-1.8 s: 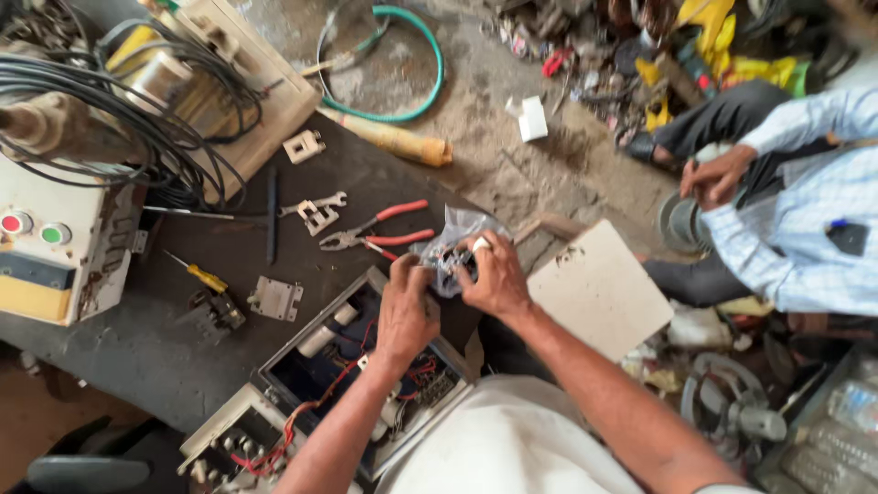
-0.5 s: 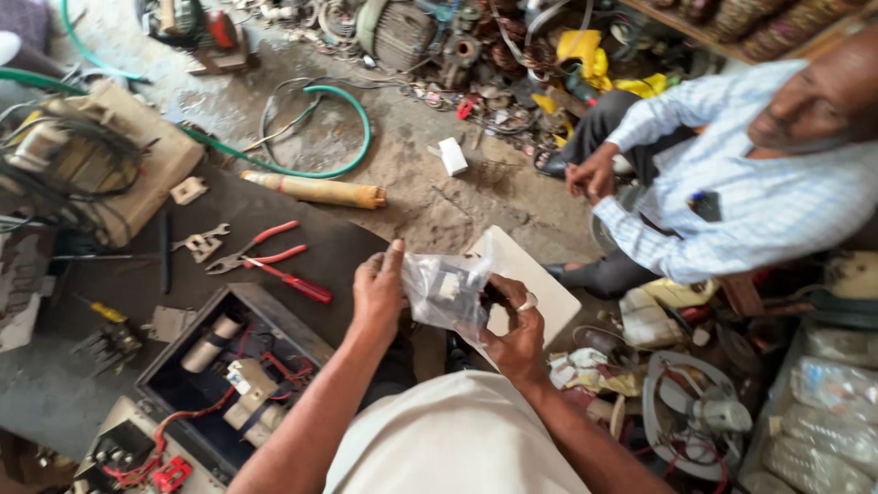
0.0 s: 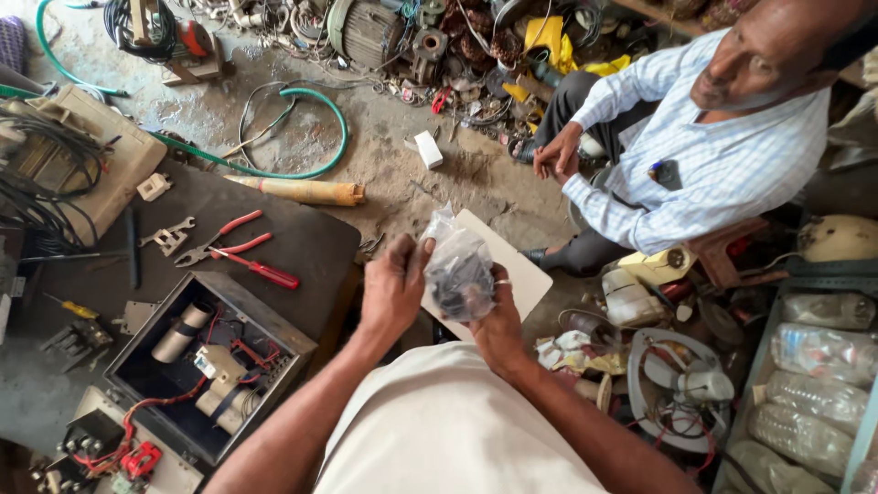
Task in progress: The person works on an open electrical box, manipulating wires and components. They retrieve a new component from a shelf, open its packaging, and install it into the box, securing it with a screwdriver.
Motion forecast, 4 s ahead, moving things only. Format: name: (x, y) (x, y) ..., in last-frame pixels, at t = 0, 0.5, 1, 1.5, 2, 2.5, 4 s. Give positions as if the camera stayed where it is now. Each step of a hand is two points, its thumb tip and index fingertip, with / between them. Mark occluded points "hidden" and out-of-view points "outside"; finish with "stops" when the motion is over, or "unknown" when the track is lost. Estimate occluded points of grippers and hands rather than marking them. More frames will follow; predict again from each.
black contactor with white label: (462, 281) (535, 308) (504, 290) (356, 336) (303, 372) (304, 394) (339, 403)
clear plastic bag: (457, 265) (453, 223) (449, 182) stops
left hand: (427, 250)/(417, 268) (301, 183)/(266, 157) (436, 337)/(429, 325) (370, 383)/(321, 340) (280, 405)/(278, 369) (285, 403)/(304, 392) (220, 339)/(233, 329)
right hand: (471, 289)/(475, 259) (531, 314)/(534, 275) (501, 308)/(504, 266) (371, 363)/(346, 302) (312, 404)/(292, 344) (323, 419)/(265, 400) (337, 434)/(352, 372)

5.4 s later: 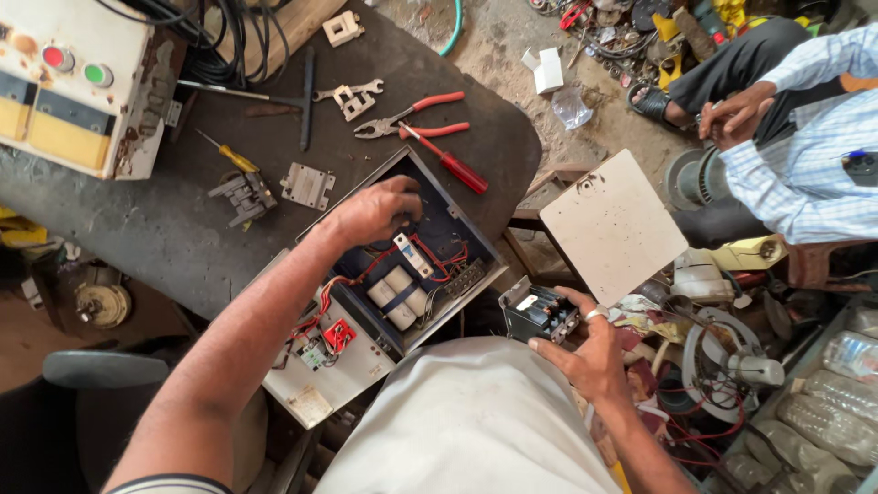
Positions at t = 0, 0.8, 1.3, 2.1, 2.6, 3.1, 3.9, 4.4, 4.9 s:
black contactor with white label: (539, 314) (545, 312) (488, 245) (437, 249) (434, 233) (428, 228) (430, 228) (446, 225) (446, 225)
left hand: (405, 222)/(413, 217) (412, 220)/(419, 227) (404, 222)/(410, 218) (405, 233)/(415, 217) (402, 232)/(412, 220) (401, 235)/(412, 219) (400, 228)/(406, 219) (390, 221)/(397, 218) (371, 240)/(395, 229)
right hand: (533, 344)/(554, 290) (539, 345)/(561, 292) (490, 273)/(513, 221) (449, 271)/(458, 229) (449, 253)/(454, 213) (446, 250)/(449, 209) (428, 248)/(450, 220) (560, 267)/(572, 253) (524, 295)/(534, 281)

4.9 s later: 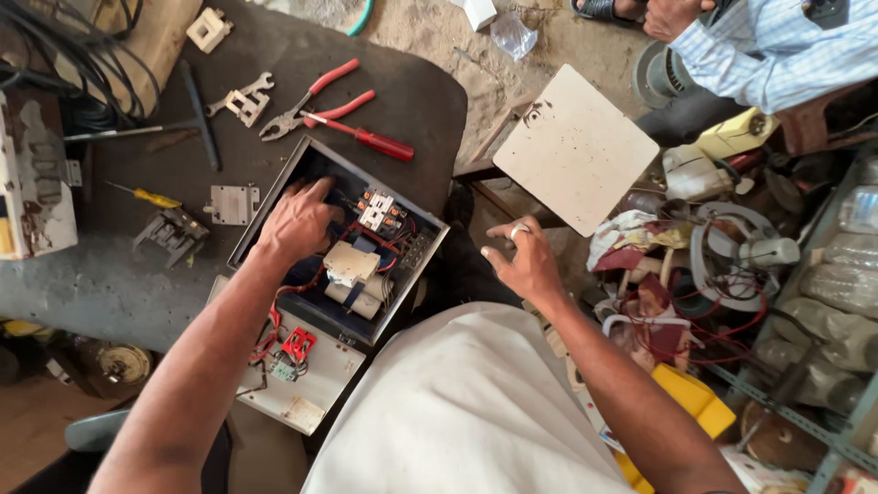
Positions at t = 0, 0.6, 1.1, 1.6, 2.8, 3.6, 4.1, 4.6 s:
left hand: (323, 240)/(343, 221) (321, 261)/(308, 241) (392, 301)/(379, 290) (448, 233)/(410, 238) (447, 240)/(419, 214) (444, 272)/(403, 229) (436, 265)/(406, 234) (437, 260)/(407, 226)
right hand: (487, 250)/(495, 233) (549, 252)/(594, 152) (549, 244)/(532, 212) (569, 170)/(550, 144) (572, 191)/(556, 165) (558, 231)/(545, 203) (577, 203)/(564, 177) (566, 200)/(552, 175)

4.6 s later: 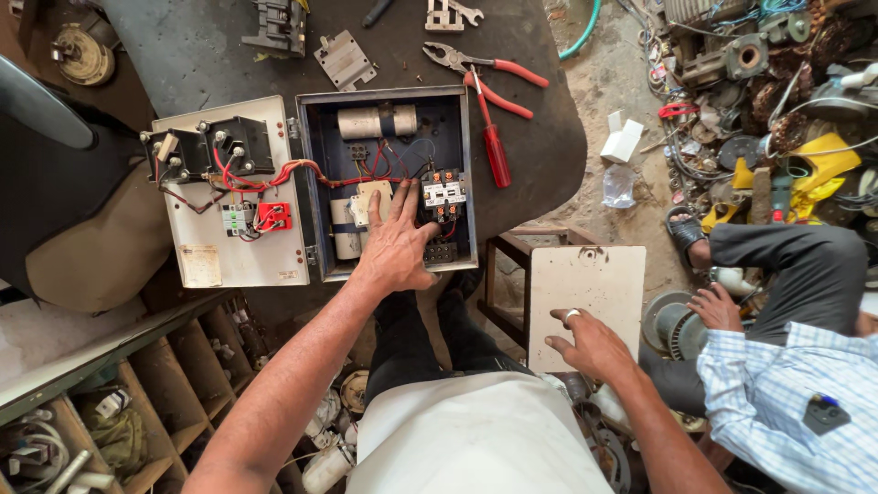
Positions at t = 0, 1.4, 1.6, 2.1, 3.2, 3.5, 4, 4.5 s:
left hand: (425, 280)/(432, 234) (433, 221)/(433, 218) (436, 230)/(435, 221) (378, 233)/(374, 216) (442, 233)/(435, 224) (447, 230)/(437, 229) (444, 232)/(435, 221) (437, 229)/(431, 225)
right hand: (549, 340)/(556, 313) (543, 347)/(550, 320) (545, 345)/(552, 318) (535, 309)/(538, 288) (455, 240)/(461, 218) (461, 238)/(462, 217) (459, 235)/(465, 227) (450, 230)/(464, 225)

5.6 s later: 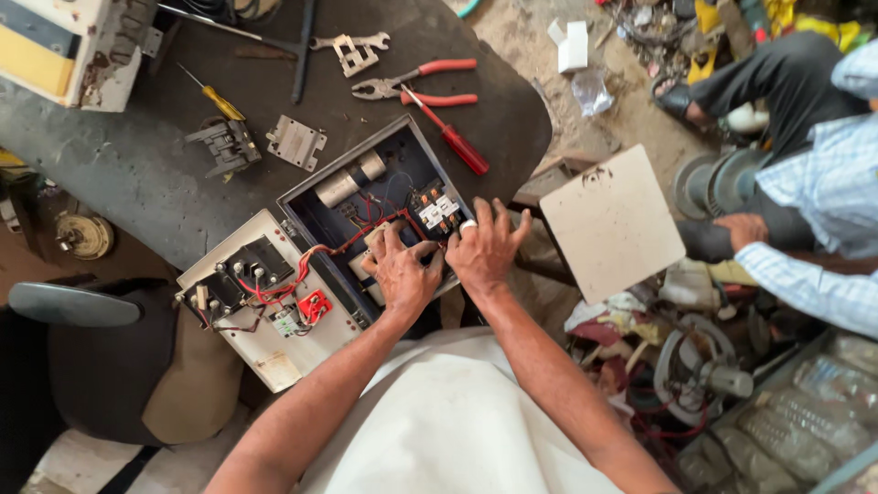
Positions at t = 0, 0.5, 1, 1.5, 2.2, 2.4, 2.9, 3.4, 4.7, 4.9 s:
left hand: (441, 257)/(436, 248) (447, 252)/(442, 246) (432, 250)/(425, 244) (423, 274)/(412, 263) (469, 296)/(442, 276) (462, 297)/(442, 288) (456, 302)/(453, 279) (446, 304)/(449, 277) (455, 245)/(447, 244) (461, 240)/(456, 243)
right hand: (458, 234)/(468, 230) (461, 248)/(472, 232) (504, 248)/(506, 240) (544, 255)/(545, 247) (501, 294)/(493, 255) (493, 292)/(479, 242) (502, 273)/(479, 237) (493, 279)/(473, 248) (495, 272)/(470, 242) (497, 271)/(475, 245)

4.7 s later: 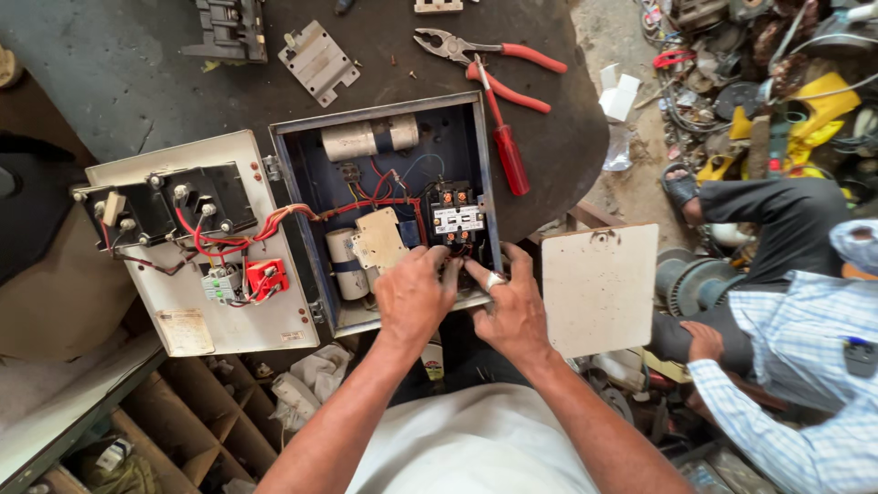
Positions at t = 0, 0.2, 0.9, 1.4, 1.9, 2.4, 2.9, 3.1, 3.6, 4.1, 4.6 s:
left hand: (455, 260)/(445, 255) (461, 256)/(453, 256) (439, 242)/(429, 239) (434, 242)/(426, 231) (448, 244)/(437, 234) (444, 246)/(434, 241) (437, 246)/(429, 241) (438, 243)/(431, 236) (445, 235)/(439, 234) stops
right hand: (482, 304)/(470, 262) (484, 302)/(472, 267) (470, 294)/(463, 260) (472, 287)/(470, 253) (468, 289)/(492, 239) (460, 269)/(468, 239) (448, 249)/(456, 243) (447, 248)/(461, 243) (479, 257)/(488, 229) (464, 235)/(476, 236) (466, 231)/(478, 229)

